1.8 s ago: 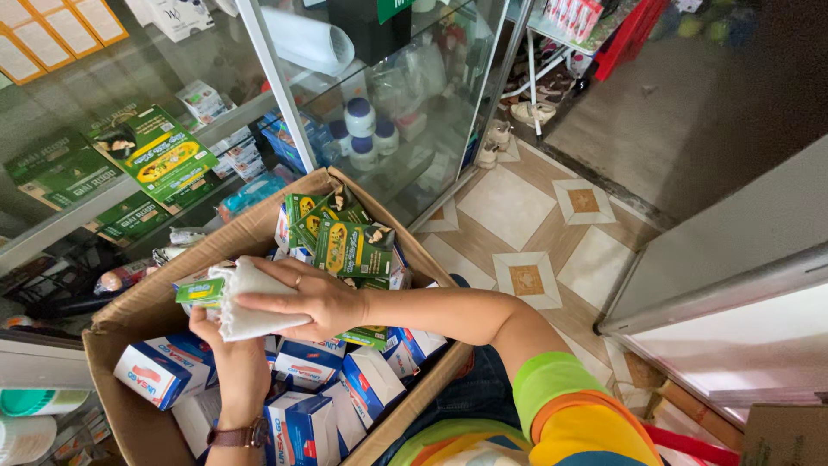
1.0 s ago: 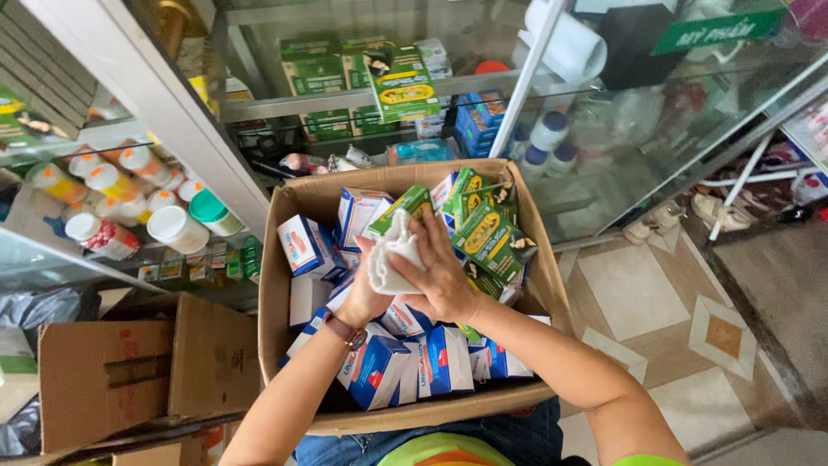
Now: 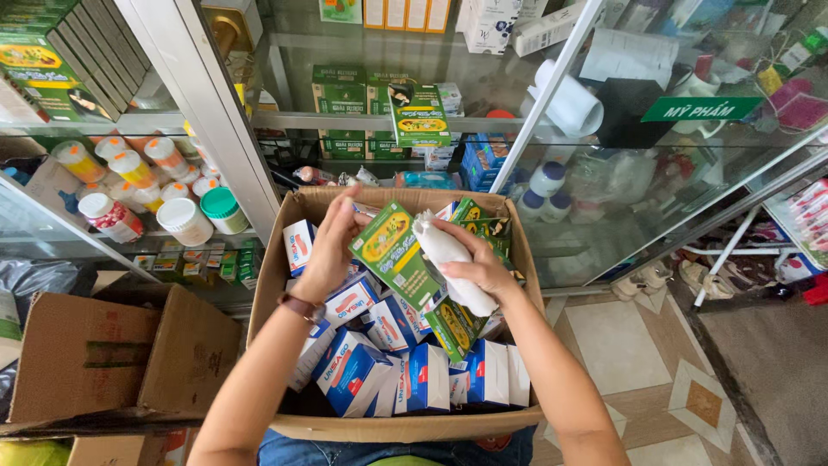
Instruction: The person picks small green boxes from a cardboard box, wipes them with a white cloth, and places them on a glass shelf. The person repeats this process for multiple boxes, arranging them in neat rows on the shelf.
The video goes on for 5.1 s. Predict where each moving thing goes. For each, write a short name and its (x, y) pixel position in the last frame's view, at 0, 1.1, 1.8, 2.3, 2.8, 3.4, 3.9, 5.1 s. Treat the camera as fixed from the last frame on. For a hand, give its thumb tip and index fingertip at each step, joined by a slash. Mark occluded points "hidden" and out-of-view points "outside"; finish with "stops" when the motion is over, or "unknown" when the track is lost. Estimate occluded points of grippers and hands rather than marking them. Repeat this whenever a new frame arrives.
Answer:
white cloth: (453, 263) (501, 223) (502, 220) (493, 227) (428, 270) (418, 257) (405, 246) (452, 251)
small green box: (399, 256) (423, 114) (419, 106) stops
small green box: (454, 326) (454, 326) (463, 316) (451, 302) (406, 286) (408, 252) (415, 209) (407, 251)
left hand: (348, 202)/(365, 187) (409, 131)/(406, 144) (450, 341)/(453, 285) (427, 313)/(438, 288) (392, 241)/(389, 235) (396, 251)/(420, 240) (370, 231)/(410, 221) (396, 243)/(404, 230)
right hand: (446, 269)/(434, 222) (497, 218)/(518, 185) (497, 213)/(518, 182) (487, 224)/(502, 191) (423, 266)/(425, 235) (402, 274)/(424, 227) (394, 282)/(403, 237) (457, 239)/(423, 239)

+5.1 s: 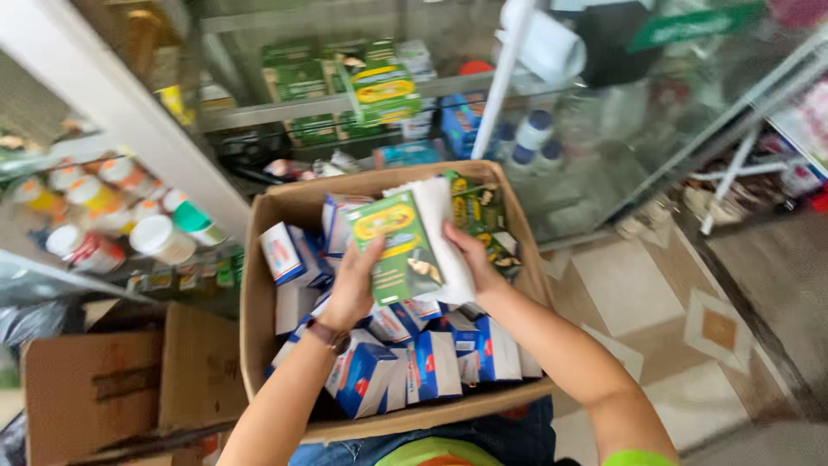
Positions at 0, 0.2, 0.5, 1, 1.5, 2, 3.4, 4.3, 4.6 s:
white cloth: (442, 237) (438, 252) (384, 268) (419, 237) (402, 248) (456, 239) (490, 212) (500, 202) (506, 203)
small green box: (395, 246) (398, 246) (384, 224) (387, 229) (377, 241) (388, 238) (399, 107) (381, 72) (381, 72)
small green box: (498, 252) (498, 252) (498, 252) (498, 252) (498, 252) (498, 252) (498, 252) (486, 273) (480, 273)
left hand: (381, 239)/(389, 222) (386, 241)/(370, 214) (377, 245)/(393, 224) (397, 253)/(391, 223) (374, 256)/(384, 221) (384, 256)/(395, 232) (379, 163)/(379, 154) (462, 255)/(442, 238) (461, 264)/(440, 255)
right hand: (446, 224)/(411, 228) (440, 245)/(412, 233) (387, 299)/(376, 268) (418, 254)/(419, 210) (412, 282)/(394, 246) (467, 211)/(440, 202) (489, 197)/(500, 170) (500, 188)/(526, 159) (512, 188)/(528, 161)

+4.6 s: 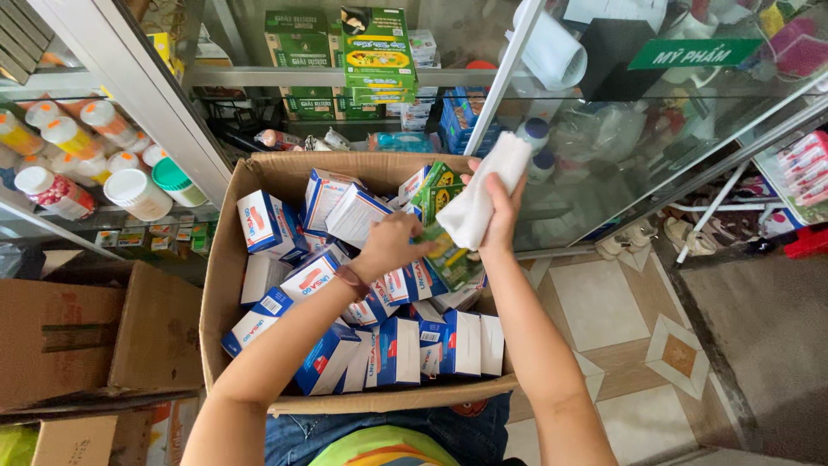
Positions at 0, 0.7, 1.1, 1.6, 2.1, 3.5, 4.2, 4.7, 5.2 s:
white cloth: (485, 190) (383, 232) (379, 222) (378, 225) (417, 222) (417, 226) (484, 196) (481, 197) (491, 191)
small green box: (450, 256) (362, 205) (358, 201) (357, 215) (364, 223) (383, 241) (360, 140) (385, 57) (374, 33)
left hand: (434, 248)/(415, 237) (352, 204)/(376, 209) (343, 219)/(377, 198) (351, 233)/(364, 191) (365, 241)/(372, 204) (342, 213)/(383, 207) (311, 169)/(315, 145) (347, 102)/(359, 77) (352, 77)/(363, 51)
right hand: (492, 175)/(512, 151) (369, 242)/(386, 196) (362, 251)/(373, 211) (377, 260)/(374, 219) (410, 229)/(416, 187) (402, 232)/(418, 180) (490, 177)/(501, 156) (480, 179)/(494, 156) (493, 174)/(511, 152)

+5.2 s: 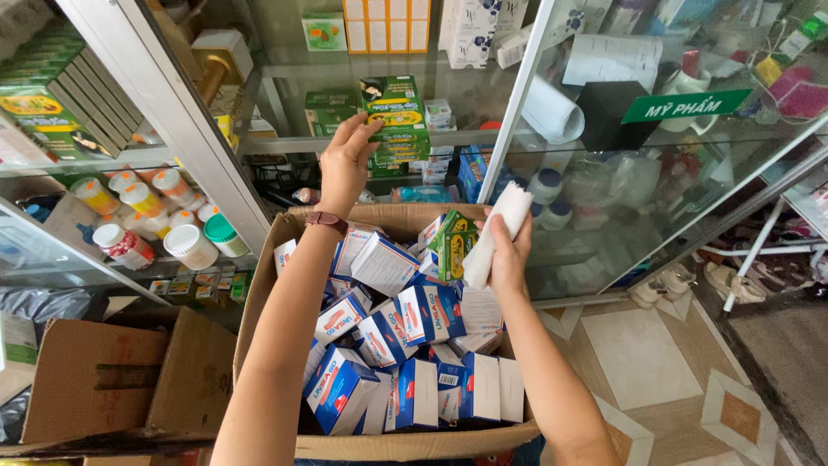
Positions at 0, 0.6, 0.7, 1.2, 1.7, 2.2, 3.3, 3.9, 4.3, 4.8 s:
white cloth: (497, 233) (500, 230) (499, 230) (431, 240) (384, 264) (423, 247) (391, 279) (378, 274) (415, 272) (429, 263)
small green box: (457, 252) (461, 248) (462, 248) (406, 245) (385, 230) (385, 242) (374, 243) (383, 251) (387, 274) (402, 259)
left hand: (371, 141)/(380, 121) (460, 277)/(431, 264) (459, 274)/(440, 269) (387, 235)/(386, 235) (358, 247)/(401, 244) (392, 267)/(392, 237) (372, 254)/(367, 216) (343, 246)/(397, 248) (354, 253)/(392, 249) (367, 248)/(372, 227)
right hand: (497, 218)/(514, 198) (501, 217)/(524, 199) (498, 218)/(520, 199) (423, 253)/(435, 217) (370, 295)/(375, 257) (411, 265)/(424, 227) (380, 308)/(385, 262) (367, 304)/(367, 264) (402, 276)/(416, 233) (415, 259)/(429, 219)

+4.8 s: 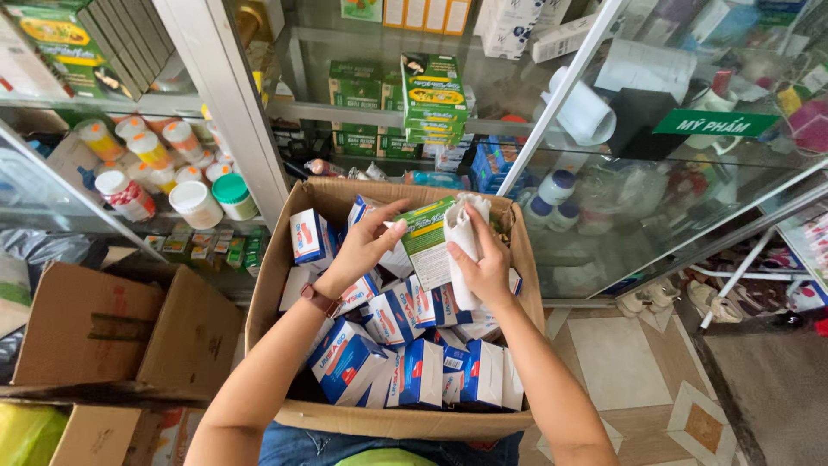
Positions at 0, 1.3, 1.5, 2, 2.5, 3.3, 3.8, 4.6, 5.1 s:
white cloth: (463, 249) (512, 234) (515, 234) (512, 234) (500, 233) (417, 261) (467, 252) (465, 260) (411, 270)
small green box: (430, 242) (437, 81) stops
small green box: (484, 226) (484, 226) (484, 226) (478, 226) (464, 209) (428, 221) (429, 231) (419, 248) (417, 231)
left hand: (402, 227)/(406, 207) (418, 118)/(432, 97) (428, 126)/(434, 101) (469, 249)/(449, 230) (446, 213)/(434, 212) (398, 238)/(434, 239) (427, 257)/(429, 220) (413, 241)/(423, 225) (413, 252)/(423, 228)
right hand: (450, 243)/(469, 206) (519, 218)/(535, 198) (522, 217)/(542, 197) (518, 214)/(539, 195) (495, 221)/(515, 197) (401, 286)/(411, 243) (463, 240)/(476, 209) (462, 247)/(458, 222) (393, 293)/(401, 261)

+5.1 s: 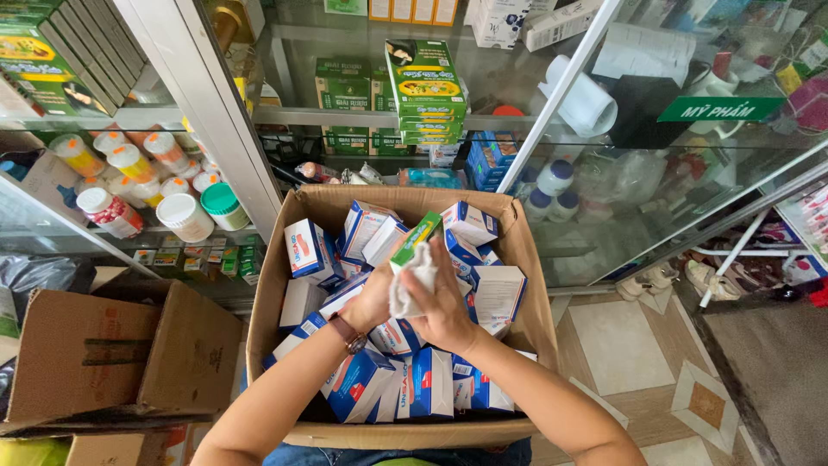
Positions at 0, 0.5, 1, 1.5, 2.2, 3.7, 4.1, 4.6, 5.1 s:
white cloth: (411, 281) (449, 263) (469, 258) (496, 251) (449, 284) (444, 292) stops
small green box: (431, 133) (431, 133) (431, 133) (431, 133) (431, 133) (407, 125) (365, 79) (378, 82) (381, 78)
small green box: (431, 126) (431, 126) (431, 126) (431, 126) (431, 126) (406, 113) (373, 64) (395, 80) (398, 77)
small green box: (431, 116) (431, 116) (431, 116) (431, 116) (431, 116) (408, 103) (382, 52) (409, 81) (413, 79)
small green box: (423, 74) (423, 74) (423, 74) (423, 74) (423, 74) (408, 89) (391, 36) (424, 78) (429, 78)
small green box: (415, 241) (415, 261) (432, 257) (419, 211) (440, 80) (414, 57) (406, 22) (438, 75) (443, 77)
small green box: (431, 141) (431, 141) (431, 141) (431, 141) (431, 141) (406, 135) (357, 91) (361, 82) (364, 77)
left hand: (412, 261)/(421, 236) (380, 241)/(428, 246) (390, 235)/(414, 232) (369, 214)/(376, 197) (423, 115)/(431, 93) (417, 145)/(419, 143) (362, 86)/(364, 107) (383, 113)/(343, 72) (383, 126)/(349, 85)
right hand: (395, 307)/(402, 275) (434, 262)/(453, 218) (453, 254)/(471, 212) (500, 234)/(512, 207) (432, 296)/(428, 253) (414, 106)/(402, 47) (393, 38)/(412, 14) (421, 74)/(434, 55) (409, 120)/(428, 91)

